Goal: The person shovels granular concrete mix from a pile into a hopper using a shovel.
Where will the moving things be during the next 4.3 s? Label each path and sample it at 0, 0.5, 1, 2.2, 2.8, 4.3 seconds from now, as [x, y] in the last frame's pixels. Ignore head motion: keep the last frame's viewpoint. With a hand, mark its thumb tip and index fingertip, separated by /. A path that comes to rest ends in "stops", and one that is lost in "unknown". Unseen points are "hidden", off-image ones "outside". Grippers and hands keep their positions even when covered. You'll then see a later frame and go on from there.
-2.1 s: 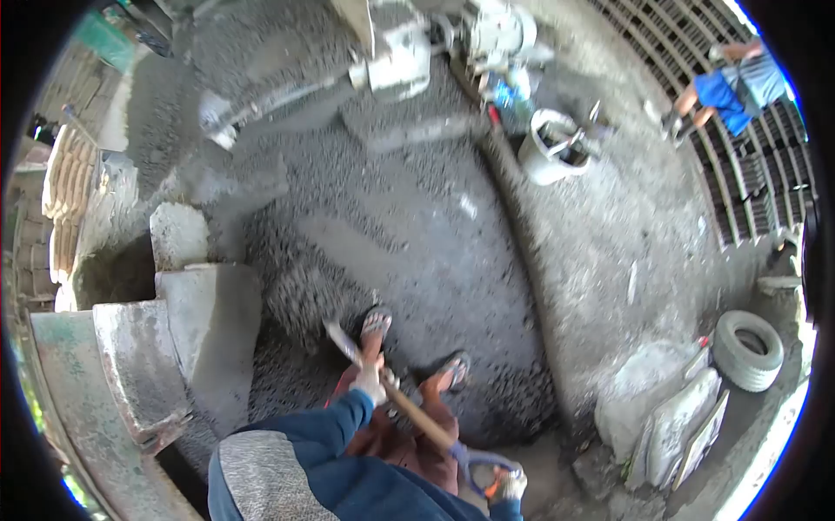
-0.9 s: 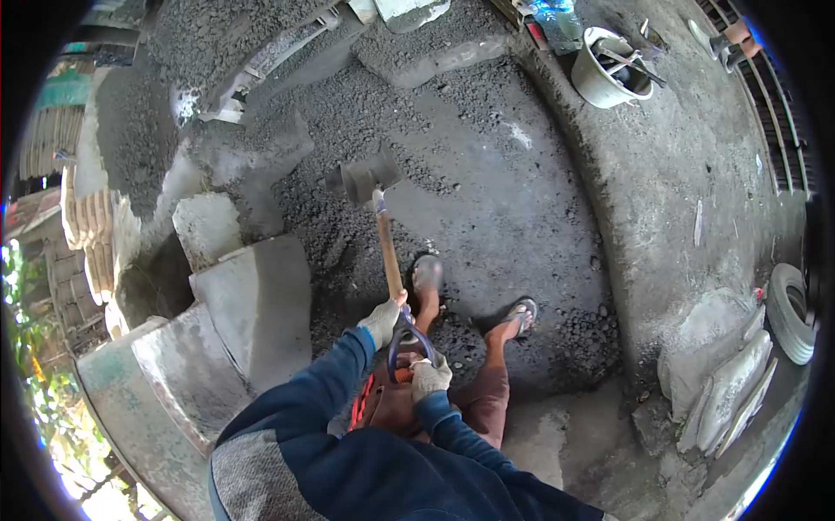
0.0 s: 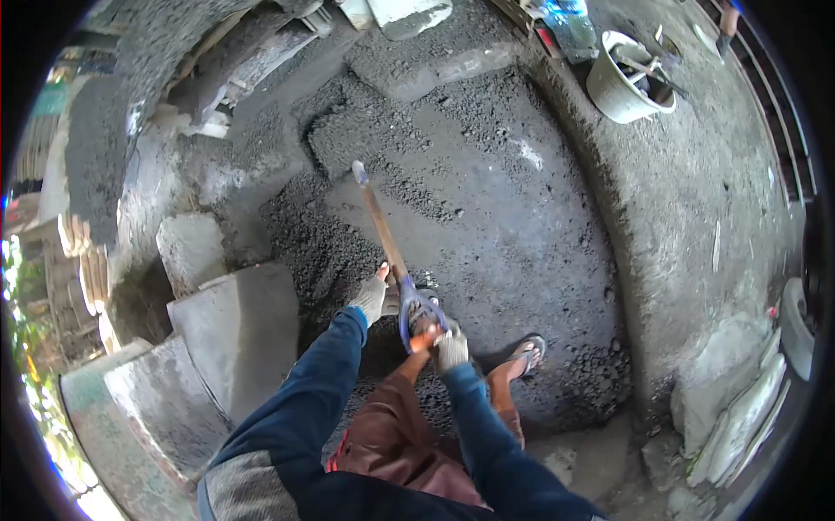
shovel with wooden shaft and purple D-handle: [381, 228] [470, 371] [398, 373] [367, 165] [444, 296] [447, 490]
left hand: [384, 264]/[397, 280] [491, 369]/[487, 371] [494, 450]/[498, 457] [306, 353]/[308, 360] [453, 290]/[458, 304] [427, 468]/[436, 471]
right hand: [434, 330]/[437, 321] [540, 481]/[543, 480] [580, 479]/[581, 477] [427, 236]/[425, 239] [512, 425]/[515, 417] [468, 416]/[433, 387]

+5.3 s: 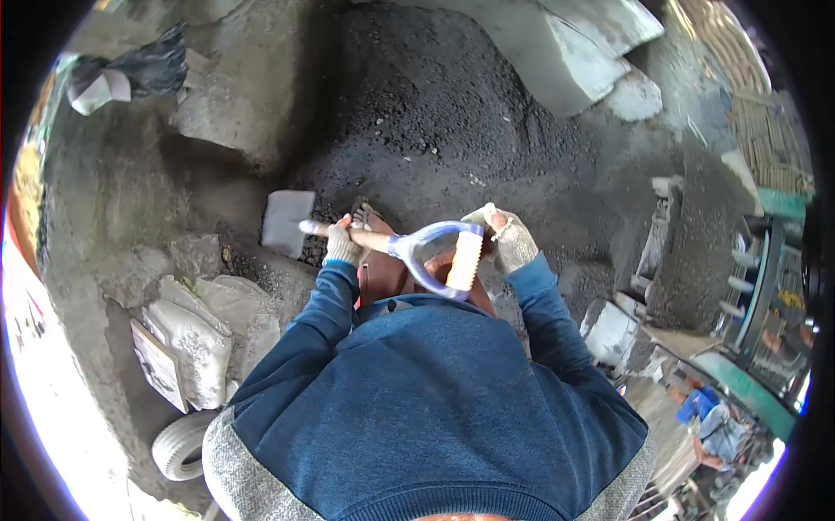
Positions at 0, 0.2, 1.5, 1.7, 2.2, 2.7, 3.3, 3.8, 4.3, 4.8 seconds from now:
shovel with wooden shaft and purple D-handle: [361, 237] [356, 214] [346, 143] [407, 125] [484, 132] [703, 102] [488, 111] [348, 242] [401, 168] [534, 129]
left hand: [348, 215]/[349, 219] [354, 186]/[355, 189] [278, 190]/[290, 198] [321, 166]/[333, 175] [328, 163]/[342, 179] [604, 24]/[589, 10] [338, 164]/[347, 174] [270, 331]/[284, 335] [317, 237]/[327, 247] [349, 135]/[357, 154]
right hand: [484, 208]/[464, 221] [425, 179]/[414, 197] [345, 135]/[343, 139] [413, 115]/[412, 119] [489, 112]/[492, 116] [722, 134]/[720, 134] [507, 93]/[507, 97] [346, 231]/[343, 236] [398, 166]/[397, 168] [530, 112]/[530, 117]

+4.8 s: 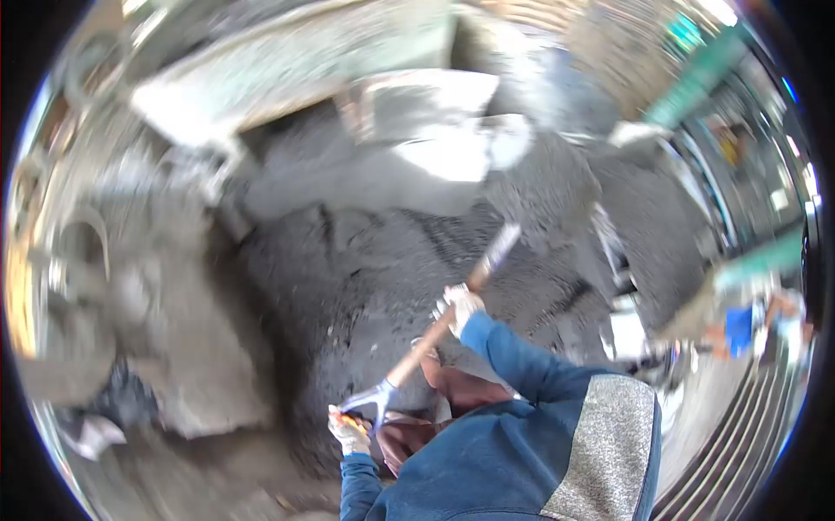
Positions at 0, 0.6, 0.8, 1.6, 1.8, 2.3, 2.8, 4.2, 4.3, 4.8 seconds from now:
shovel with wooden shaft and purple D-handle: [462, 302] [665, 263] [644, 285] [658, 305] [669, 334] [616, 324] [666, 261] [653, 303] [668, 293] [669, 390]
left hand: [329, 407]/[346, 416] [551, 372]/[547, 350] [536, 398]/[542, 375] [663, 305]/[653, 321] [679, 351]/[666, 360] [645, 329]/[644, 325] [678, 255]/[673, 253] [673, 293]/[668, 291] [685, 279]/[681, 276] [690, 354]/[678, 380]
right hand: [449, 289]/[451, 292] [661, 246]/[651, 251] [590, 323]/[580, 317] [566, 415]/[574, 409] [553, 489]/[562, 481] [509, 509]/[513, 511] [604, 383]/[607, 390] [559, 409]/[555, 408] [599, 388]/[593, 387] outside

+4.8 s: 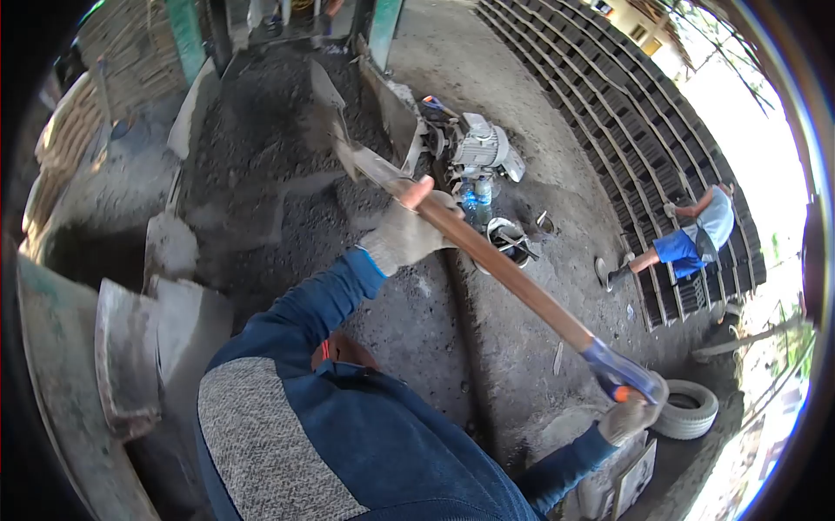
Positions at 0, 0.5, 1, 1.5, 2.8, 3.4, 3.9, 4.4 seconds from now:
shovel with wooden shaft and purple D-handle: [450, 224] [427, 217] [331, 104] [337, 239] outside outside outside outside
left hand: [420, 176]/[444, 200] [360, 205]/[448, 216] [281, 110]/[306, 110] [357, 207]/[362, 216] outside unknown

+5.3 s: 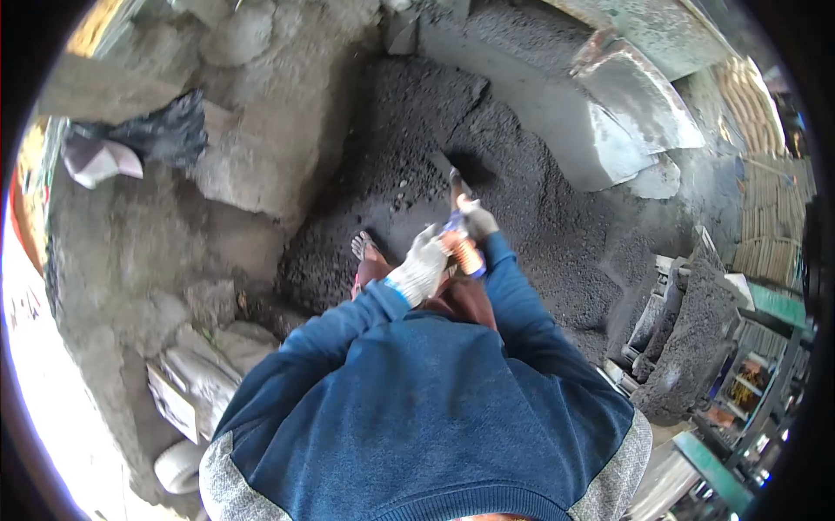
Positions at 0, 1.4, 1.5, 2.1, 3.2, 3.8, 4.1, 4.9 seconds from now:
shovel with wooden shaft and purple D-handle: [459, 202] [328, 260] [358, 172] [401, 201] [549, 163] [312, 293] [336, 221] [466, 208]
left hand: [460, 231]/[463, 229] [268, 346]/[281, 345] [276, 265]/[287, 267] [277, 256]/[291, 267] [362, 155]/[373, 174] [253, 393]/[266, 395] [277, 293]/[286, 297] [321, 209]/[331, 230]
right hand: [461, 198]/[457, 209] [320, 266]/[320, 267] [353, 177]/[351, 180] [411, 191]/[406, 195] [585, 150]/[583, 156] [306, 291]/[306, 294] [340, 213]/[339, 216] [481, 194]/[480, 197]

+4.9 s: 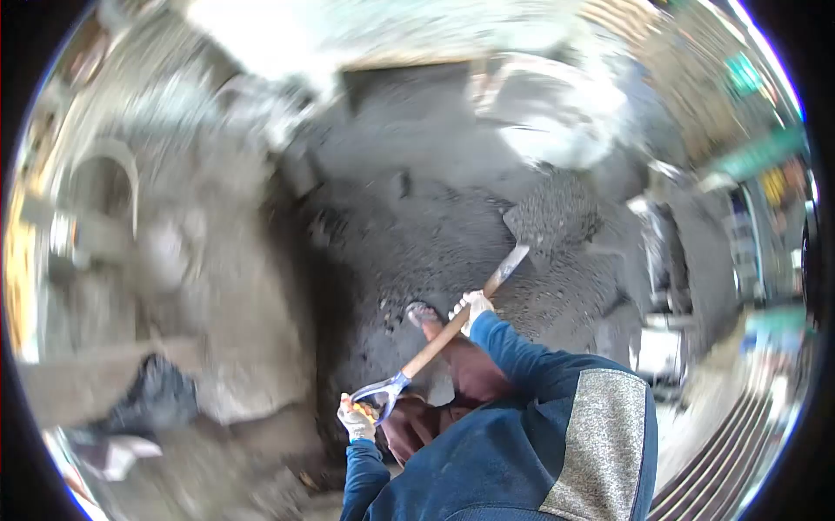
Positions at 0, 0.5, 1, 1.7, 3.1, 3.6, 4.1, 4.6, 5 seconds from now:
shovel with wooden shaft and purple D-handle: [463, 317] [715, 269] [578, 362] [339, 199] [385, 311] [386, 404] [388, 366] [427, 362] [566, 280]
left hand: [339, 394]/[359, 406] [657, 347]/[664, 322] [452, 486]/[437, 470] [390, 269]/[368, 257] [436, 428]/[426, 418] [377, 508]/[384, 505] [375, 460]/[383, 458] [383, 465]/[392, 466] [402, 361]/[417, 378]
right hand: [466, 292]/[467, 295] [720, 239]/[718, 240] [587, 318]/[585, 320] [337, 194]/[338, 199] [383, 315]/[387, 317] [385, 377]/[385, 381] [383, 364]/[379, 368] [420, 350]/[420, 354] [559, 263]/[564, 268]

